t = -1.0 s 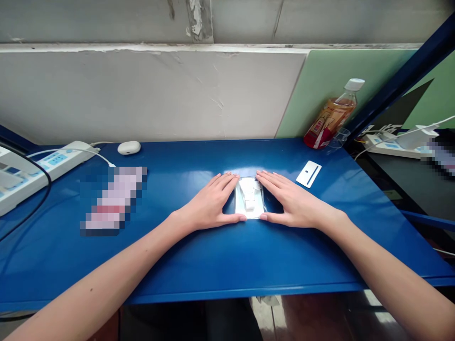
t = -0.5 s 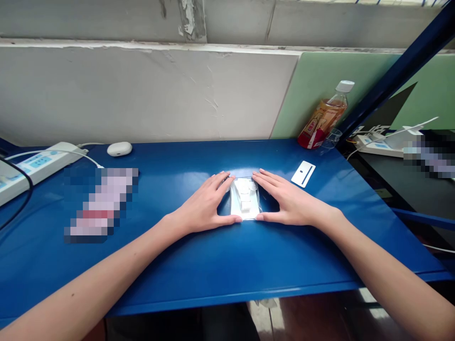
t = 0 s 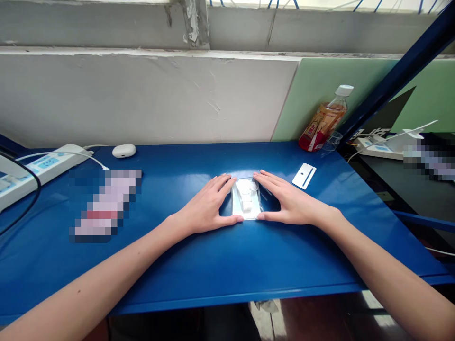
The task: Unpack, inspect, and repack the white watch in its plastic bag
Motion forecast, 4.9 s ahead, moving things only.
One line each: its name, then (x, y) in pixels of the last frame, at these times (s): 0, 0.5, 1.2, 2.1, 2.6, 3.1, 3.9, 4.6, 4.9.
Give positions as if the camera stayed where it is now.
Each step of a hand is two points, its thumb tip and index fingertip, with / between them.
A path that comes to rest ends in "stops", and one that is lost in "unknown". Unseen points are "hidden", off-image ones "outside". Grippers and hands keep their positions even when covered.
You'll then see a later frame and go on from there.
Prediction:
clear plastic bag with white label: (246, 200) (240, 192) (243, 195) (243, 193) (243, 193) (244, 193) (245, 191) (244, 197) (245, 197)
left hand: (244, 221)/(239, 180) (233, 197)/(234, 178) (235, 212)/(232, 181) (235, 209)/(231, 180) (234, 209)/(229, 179) (235, 210)/(231, 178) (228, 193)/(235, 179) (238, 215)/(240, 184) (238, 213)/(238, 185)
right hand: (258, 219)/(253, 177) (259, 201)/(253, 181) (261, 207)/(253, 179) (261, 206)/(255, 177) (262, 207)/(256, 177) (261, 208)/(256, 177) (265, 191)/(258, 187) (258, 212)/(250, 185) (258, 212)/(250, 184)

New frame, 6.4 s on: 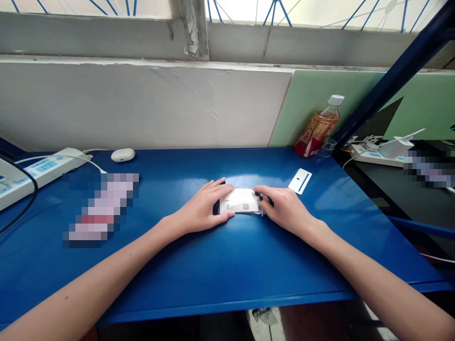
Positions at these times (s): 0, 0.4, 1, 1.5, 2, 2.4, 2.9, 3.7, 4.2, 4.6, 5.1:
white wristwatch: hidden hidden hidden hidden (260, 197) (261, 197) (266, 198) (276, 174) (266, 173) (254, 190) (239, 170)
clear plastic bag with white label: (240, 201) (240, 202) (240, 201) (240, 201) (240, 199) (240, 200) (239, 200) (239, 201) (225, 194) stops
left hand: (233, 215)/(236, 190) (229, 214)/(234, 188) (234, 212)/(236, 190) (234, 213)/(235, 188) (234, 212)/(234, 187) (235, 212)/(235, 187) (235, 213)/(235, 188) (232, 213)/(233, 189) (233, 197)/(236, 169) (239, 197)/(248, 194) (248, 190)/(259, 202)
right hand: (265, 198)/(253, 193) (263, 195)/(257, 194) (255, 209)/(250, 198) (259, 203)/(254, 198) (271, 201)/(265, 196) (257, 207)/(252, 194) (262, 205)/(256, 195) (286, 171)/(276, 166) (275, 175)/(268, 170) (251, 197)/(252, 180) (233, 157)/(227, 171)

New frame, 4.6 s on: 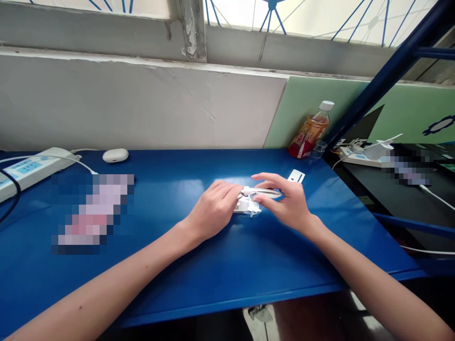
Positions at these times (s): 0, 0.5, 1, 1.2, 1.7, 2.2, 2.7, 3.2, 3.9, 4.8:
white wristwatch: (252, 191) (239, 172) (243, 179) (242, 178) (242, 176) (241, 177) (242, 176) (242, 177) (243, 175) (256, 176)
left hand: (238, 197)/(246, 195) (248, 191)/(258, 203) (251, 199)/(265, 213) (250, 196)/(262, 210) (250, 197)/(265, 210) (249, 198)/(262, 211) (248, 197)/(264, 209) (246, 199)/(263, 210) (246, 197)/(260, 207) (263, 208)/(269, 208)
right hand: (250, 198)/(250, 181) (233, 159)/(226, 172) (243, 163)/(222, 167) (245, 161)/(221, 167) (248, 155)/(223, 162) (246, 159)/(221, 171) (249, 158)/(225, 163) (253, 155)/(225, 170) (250, 161)/(226, 167) (252, 159)/(247, 170)

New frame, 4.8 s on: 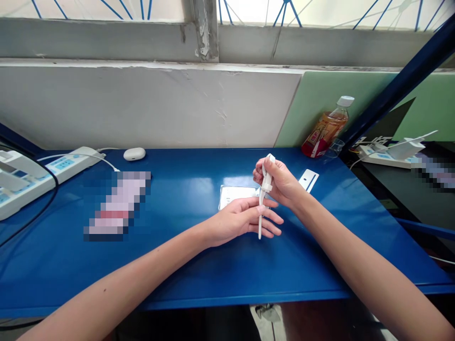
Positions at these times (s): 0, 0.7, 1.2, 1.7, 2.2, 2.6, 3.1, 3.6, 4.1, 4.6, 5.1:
white wristwatch: (267, 174) (257, 170) (257, 171) (258, 173) (257, 174) (258, 170) (259, 171) (260, 170) (260, 170) (271, 158) (256, 178)
left hand: (274, 207)/(280, 207) (266, 199)/(277, 208) (267, 199)/(274, 207) (267, 201)/(277, 210) (266, 203)/(279, 213) (262, 197)/(275, 206) (252, 190)/(276, 204) (246, 186)/(274, 203) (249, 189)/(272, 202) (238, 175)/(262, 186) (266, 198)/(268, 193)
right hand: (263, 157)/(258, 168) (253, 166)/(240, 160) (252, 169)/(240, 162) (250, 174)/(238, 163) (275, 145)/(239, 168) (281, 141)/(241, 162) (281, 141)/(244, 163) (282, 141)/(243, 162) (275, 147)/(241, 160) (282, 142)/(275, 145) (256, 165)/(248, 163)

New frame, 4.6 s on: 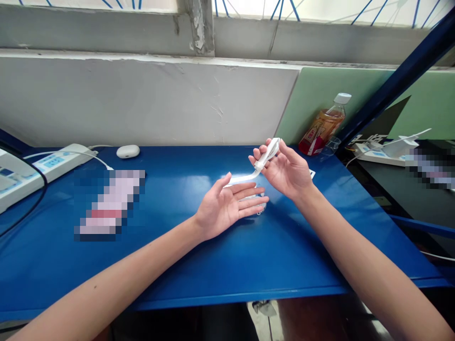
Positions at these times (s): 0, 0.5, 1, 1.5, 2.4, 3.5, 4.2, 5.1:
white wristwatch: (267, 155) (252, 176) (253, 179) (251, 178) (224, 155) (257, 181) (259, 185) (254, 190)
left hand: (234, 173)/(259, 184) (262, 196)/(264, 192) (263, 194)/(267, 203) (258, 191)/(265, 205) (232, 167)/(234, 168) (250, 211)/(245, 180) (247, 202)/(240, 184) (247, 204)/(242, 185)
right hand: (278, 139)/(271, 142) (252, 163)/(244, 161) (282, 135)/(239, 153) (282, 136)/(238, 159) (266, 159)/(255, 155) (268, 177)/(260, 173) (263, 183)/(259, 181) (267, 193)/(253, 191)

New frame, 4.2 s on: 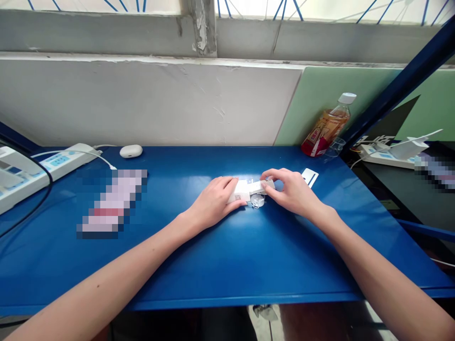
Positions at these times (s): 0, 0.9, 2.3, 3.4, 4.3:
white wristwatch: (260, 186) (255, 191) (251, 191) hidden hidden
right hand: (264, 184)/(260, 182) (268, 194)/(254, 192) (260, 195)/(258, 197) (266, 188)/(263, 190) (252, 223)/(244, 189)

